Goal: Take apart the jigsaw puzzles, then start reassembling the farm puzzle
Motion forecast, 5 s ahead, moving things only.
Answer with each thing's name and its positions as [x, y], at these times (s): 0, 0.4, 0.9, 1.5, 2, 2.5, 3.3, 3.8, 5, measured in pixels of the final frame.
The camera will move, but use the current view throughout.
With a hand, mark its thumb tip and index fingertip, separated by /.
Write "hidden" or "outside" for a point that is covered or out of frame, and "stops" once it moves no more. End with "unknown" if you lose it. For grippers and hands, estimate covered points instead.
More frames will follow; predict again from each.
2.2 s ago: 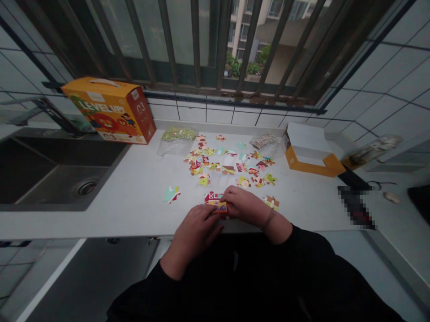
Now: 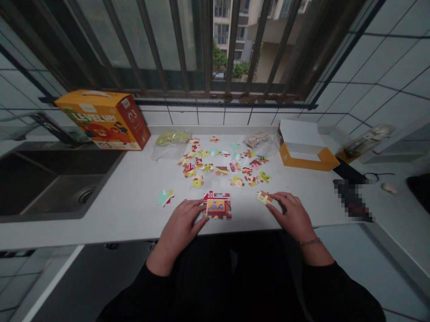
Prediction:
red barn puzzle section: [217, 207] [217, 207] [217, 207] [217, 207] [217, 207] [217, 207] [217, 207] [217, 207] [213, 199]
red and white barn roof piece: [222, 195] [222, 195] [222, 195] [222, 195] [222, 195] [222, 195] [222, 195] [222, 195] [217, 188]
dark red patterned puzzle piece: [189, 166] [189, 166] [188, 168] [184, 166] [164, 170] [169, 172] [164, 171] stops
left hand: [207, 219]/[209, 209] [207, 217]/[207, 212] [191, 181]/[190, 173] [190, 172]/[182, 167] [169, 168]/[164, 172] [176, 171]/[176, 171] [188, 177]/[189, 173] [186, 177]/[182, 174] [198, 210]/[207, 204]
right hand: [269, 204]/[269, 196] [273, 202]/[273, 195] [274, 202]/[273, 196] [274, 201]/[273, 196] [275, 201]/[273, 196] [275, 201]/[273, 196] [275, 201]/[273, 197] [275, 201]/[273, 196] [238, 188]/[237, 184]

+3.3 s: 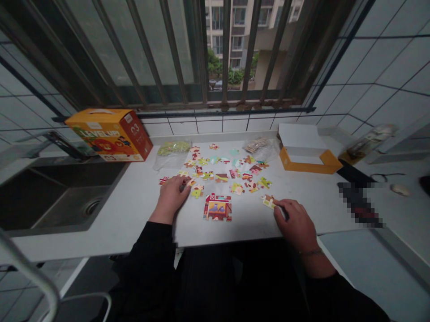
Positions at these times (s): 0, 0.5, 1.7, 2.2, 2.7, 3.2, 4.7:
yellow and cream puzzle piece: [236, 189] [236, 189] [236, 190] [245, 204] [225, 218] [216, 222] [219, 221]
left hand: [189, 186]/[190, 181] [187, 186]/[183, 183] [199, 220]/[207, 213] [208, 215]/[216, 208] [205, 213]/[212, 207] [207, 217]/[215, 213] [214, 220]/[215, 220]
right hand: [277, 208]/[275, 203] [277, 208]/[275, 203] [239, 195]/[238, 191] [249, 212]/[247, 199] [233, 224]/[229, 215] [225, 229]/[219, 222] [221, 232]/[217, 221]

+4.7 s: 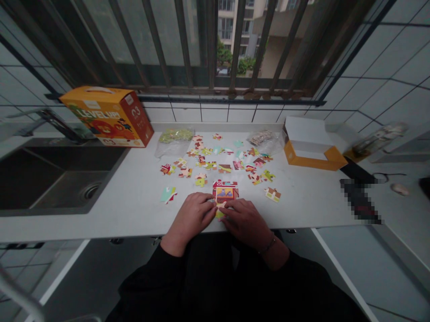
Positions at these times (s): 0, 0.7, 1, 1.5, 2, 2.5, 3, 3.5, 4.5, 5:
yellow and cream puzzle piece: [220, 210] [220, 210] [220, 210] [221, 211] [221, 211] [221, 211] [221, 211] [222, 211] [222, 202] [221, 201]
pink pig puzzle piece: [239, 165] [239, 165] [239, 165] [239, 165] [237, 164] [241, 173] [233, 217] [227, 225] [235, 217] [236, 218]
left hand: [216, 209]/[217, 209] [216, 208]/[216, 210] [216, 208]/[216, 209] [216, 210]/[218, 206] [215, 211]/[217, 206] [214, 209]/[217, 206] [214, 208]/[217, 205] [218, 212]/[218, 205] [220, 207]/[218, 198] [218, 206]/[217, 200]
right hand: [223, 221]/[219, 211] [224, 219]/[219, 210] [224, 219]/[219, 210] [235, 189]/[234, 186] [237, 167]/[239, 162] [245, 179]/[241, 170] [241, 224]/[233, 221] [235, 232]/[228, 228] [243, 225]/[232, 223] [253, 199]/[247, 197]

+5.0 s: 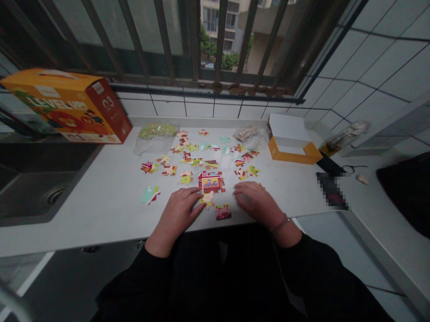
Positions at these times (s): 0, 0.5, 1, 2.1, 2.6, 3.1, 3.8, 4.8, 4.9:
pink and brown puzzle piece: [248, 157] [246, 155] [252, 157] [210, 203] [202, 210] [206, 214] [208, 214] [212, 214] [212, 214]
left hand: [204, 204]/[203, 198] [201, 201]/[203, 198] [201, 201]/[203, 198] [207, 215]/[204, 193] [202, 218]/[201, 202] [204, 225]/[204, 205] [206, 222]/[208, 211] [211, 221]/[220, 213] [212, 222]/[219, 215]
right hand: [238, 195]/[233, 193] [249, 160]/[242, 155] [252, 161]/[254, 159] [211, 205]/[218, 201] [220, 204]/[223, 199] [223, 222]/[222, 210] [230, 218]/[229, 214] [222, 218]/[217, 215] [224, 217]/[221, 214]

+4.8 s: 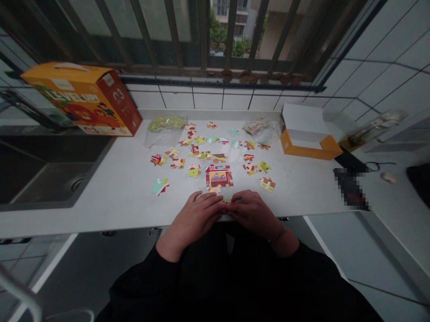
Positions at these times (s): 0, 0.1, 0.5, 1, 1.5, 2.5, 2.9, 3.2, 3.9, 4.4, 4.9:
pink pig puzzle piece: [228, 207] [228, 208] [223, 209] [220, 209] stops
pink and brown puzzle piece: [220, 207] [220, 208] [213, 211] [208, 210] [204, 212] stops
mint green puzzle piece: [160, 186] [160, 186] [160, 186] [160, 186] [160, 186] [158, 187] [160, 186] [165, 178] [167, 180] [166, 179] [164, 178]
left hand: [218, 215]/[227, 207] [219, 215]/[226, 209] [212, 216]/[217, 212] [207, 213]/[213, 203] [197, 203]/[201, 201] [160, 190]/[152, 185] [159, 191]/[155, 184] [162, 185]/[162, 175] [167, 186]/[161, 179] [173, 186]/[167, 179] [206, 209]/[210, 203]
right hand: [230, 212]/[224, 208] [231, 211]/[228, 208] [242, 201]/[249, 212] [243, 200]/[251, 212] [238, 203]/[246, 215] [237, 204]/[243, 214] [236, 204]/[242, 214] [236, 204]/[242, 214] [236, 204]/[242, 216] [236, 203]/[242, 214] [236, 201]/[241, 211]

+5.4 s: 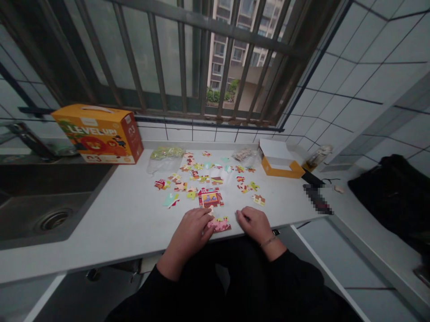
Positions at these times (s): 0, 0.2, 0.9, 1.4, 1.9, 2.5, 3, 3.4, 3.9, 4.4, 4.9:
green and brown puzzle piece: [239, 169] [239, 169] [241, 169] [222, 214] [223, 216] [222, 215] [222, 218] [220, 217] stops
left hand: [212, 226]/[216, 222] [212, 227]/[216, 224] [211, 227]/[213, 225] [211, 226]/[212, 225] [211, 227]/[213, 226] [211, 228]/[214, 226] [212, 228]/[218, 220] [212, 226]/[218, 219] [219, 238]/[219, 219] [218, 240]/[216, 222] [220, 242]/[217, 221]
right hand: [239, 211]/[243, 220] [244, 185]/[242, 188] [237, 169]/[239, 166] [219, 207]/[223, 205] [218, 211]/[224, 209] [217, 211]/[227, 211] [221, 215]/[225, 210] [221, 214]/[225, 214] [224, 212]/[225, 214] [225, 213]/[223, 214] [224, 215]/[221, 216]

